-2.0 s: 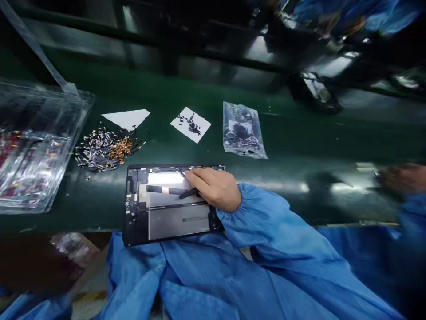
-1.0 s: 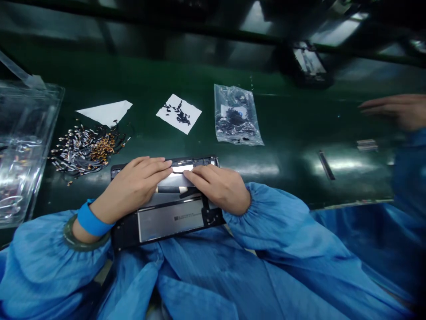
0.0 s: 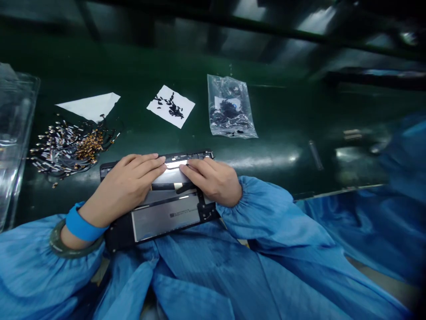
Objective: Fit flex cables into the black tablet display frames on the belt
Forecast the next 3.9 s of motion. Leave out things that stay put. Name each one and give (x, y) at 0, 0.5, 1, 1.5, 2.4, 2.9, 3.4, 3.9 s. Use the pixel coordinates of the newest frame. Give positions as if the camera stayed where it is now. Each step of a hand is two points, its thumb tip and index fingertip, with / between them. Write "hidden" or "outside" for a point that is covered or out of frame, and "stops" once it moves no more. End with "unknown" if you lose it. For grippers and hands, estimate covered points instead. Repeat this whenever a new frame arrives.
black tablet display frame: (161, 199) (162, 201) (162, 202) (160, 202) (164, 202) (164, 201) (156, 171) (43, 138)
black foam pad: hidden hidden hidden hidden hidden hidden (190, 218) (172, 208)
black tweezers: hidden hidden (198, 157) (199, 165) (199, 104) (228, 99) (221, 145) (216, 181)
left hand: (150, 178)/(168, 171) (149, 177)/(167, 170) (151, 177)/(167, 169) (151, 178)/(166, 171) (125, 166)/(126, 155) (152, 167)/(147, 156) (118, 132)/(114, 147) (142, 161)/(130, 189)
right hand: (190, 173)/(182, 167) (206, 175)/(194, 167) (174, 163)/(175, 162) (175, 167)/(175, 168) (178, 109)/(182, 113) (211, 94)/(202, 109) (212, 165)/(216, 174) (207, 199)/(202, 193)

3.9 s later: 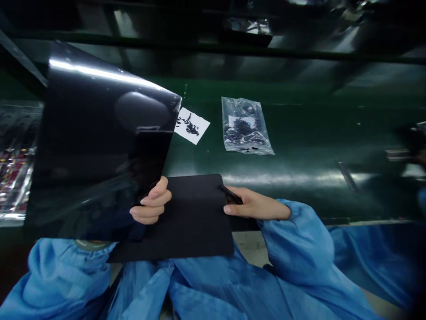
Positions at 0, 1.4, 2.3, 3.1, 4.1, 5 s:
black tablet display frame: (100, 151) (197, 209) (65, 73) stops
black foam pad: (186, 218) (204, 199) hidden hidden hidden hidden
black tweezers: (231, 195) (281, 188) (195, 107) (181, 124) (166, 136) (166, 138)
left hand: (164, 172)/(151, 195) (144, 171)/(140, 160) (135, 168)/(135, 151) stops
right hand: (221, 212)/(216, 205) (249, 193)/(233, 178) (189, 115)/(189, 116) (182, 129)/(180, 126) (160, 145)/(159, 143) (161, 142)/(161, 142)

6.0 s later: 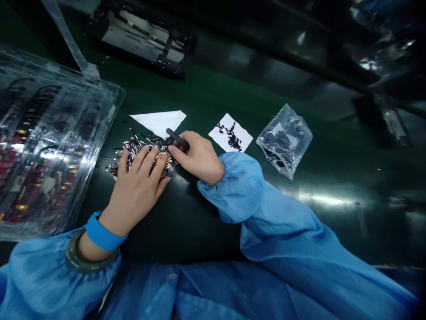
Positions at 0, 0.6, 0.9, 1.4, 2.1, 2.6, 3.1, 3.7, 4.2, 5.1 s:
black tweezers: (178, 140) (172, 165) (169, 164) (173, 161) (229, 124) (228, 131) (210, 161) (189, 159) (178, 158) (184, 171)
left hand: (166, 178)/(167, 156) (166, 177)/(166, 157) (166, 177)/(165, 159) (167, 177)/(164, 160) (165, 176)/(166, 154) (165, 176)/(166, 154) (164, 177)/(167, 154) (167, 180)/(173, 168) stops
right hand: (171, 146)/(173, 147) (174, 159)/(165, 150) (171, 157)/(166, 148) (176, 159)/(166, 148) (225, 131)/(224, 132) (224, 136)/(222, 134) (203, 165)/(201, 163) (185, 165)/(185, 166) (176, 162)/(176, 160) (186, 167)/(172, 161)

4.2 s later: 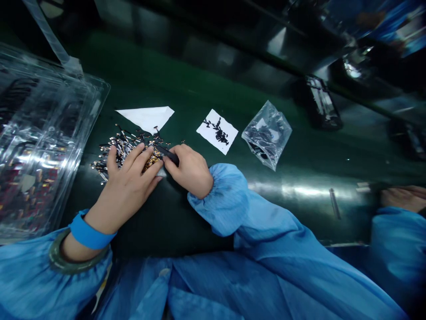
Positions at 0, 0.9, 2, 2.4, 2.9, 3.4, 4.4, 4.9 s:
black tweezers: (167, 154) (174, 166) (215, 120) (216, 122) (199, 151) (207, 141) (188, 146) (160, 143)
right hand: (166, 158)/(165, 156) (176, 162)/(161, 158) (211, 127)/(211, 128) (212, 127)/(212, 129) (200, 157)/(196, 154) (189, 154)/(190, 153) (175, 153)/(175, 156) (157, 148)/(157, 147)

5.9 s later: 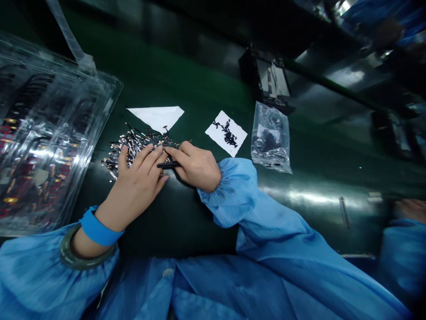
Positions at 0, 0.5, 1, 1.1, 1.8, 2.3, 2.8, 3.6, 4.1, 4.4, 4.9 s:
black tweezers: (170, 164) (172, 162) (188, 178) (182, 182) (234, 139) (235, 136) (230, 115) (242, 118) (212, 156) (201, 165) (167, 134)
right hand: (171, 161)/(163, 149) (171, 160)/(163, 148) (192, 174)/(182, 162) (184, 180)/(174, 166) (228, 142)/(228, 142) (230, 141)/(229, 139) (222, 122)/(224, 126) (221, 132)/(221, 130) (197, 165)/(196, 159) (194, 169)/(190, 165) (164, 140)/(161, 139)

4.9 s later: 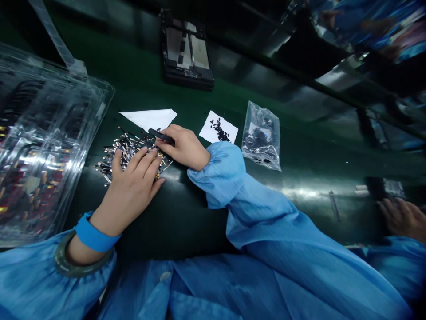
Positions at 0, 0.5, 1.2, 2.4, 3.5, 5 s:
black tweezers: (162, 137) (164, 148) (159, 141) (162, 159) (164, 146) (179, 111)
left hand: (160, 178)/(163, 159) (161, 177)/(162, 158) (161, 176)/(162, 158) (160, 177)/(160, 165) (161, 177)/(161, 159) (142, 161)/(137, 141)
right hand: (158, 143)/(155, 142) (164, 148)/(153, 144) (161, 142)/(153, 140) (164, 153)/(153, 146) (160, 148)/(151, 146) (168, 113)/(164, 114)

